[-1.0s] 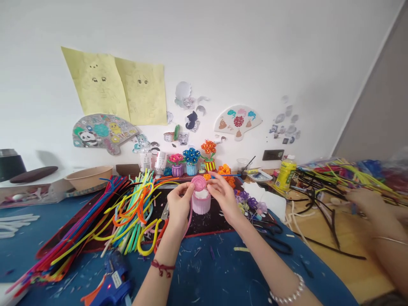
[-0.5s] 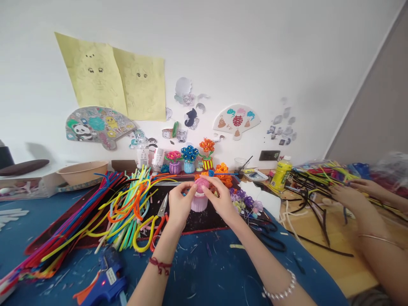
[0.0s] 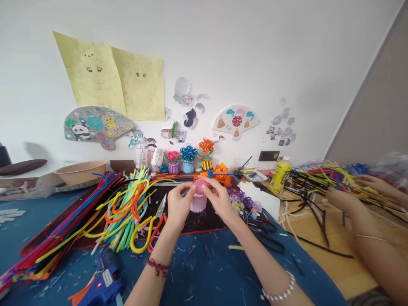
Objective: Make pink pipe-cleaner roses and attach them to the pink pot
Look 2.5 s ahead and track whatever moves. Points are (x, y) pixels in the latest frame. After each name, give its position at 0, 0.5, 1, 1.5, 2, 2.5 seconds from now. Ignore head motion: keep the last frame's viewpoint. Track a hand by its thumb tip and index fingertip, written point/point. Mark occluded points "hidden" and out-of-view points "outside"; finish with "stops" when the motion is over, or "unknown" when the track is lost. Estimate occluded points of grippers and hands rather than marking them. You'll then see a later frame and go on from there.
right hand: (202, 187)/(198, 178) (214, 177)/(203, 181) (207, 185)/(206, 186) (205, 183)/(210, 199) (208, 182)/(208, 192) (199, 190)/(198, 195)

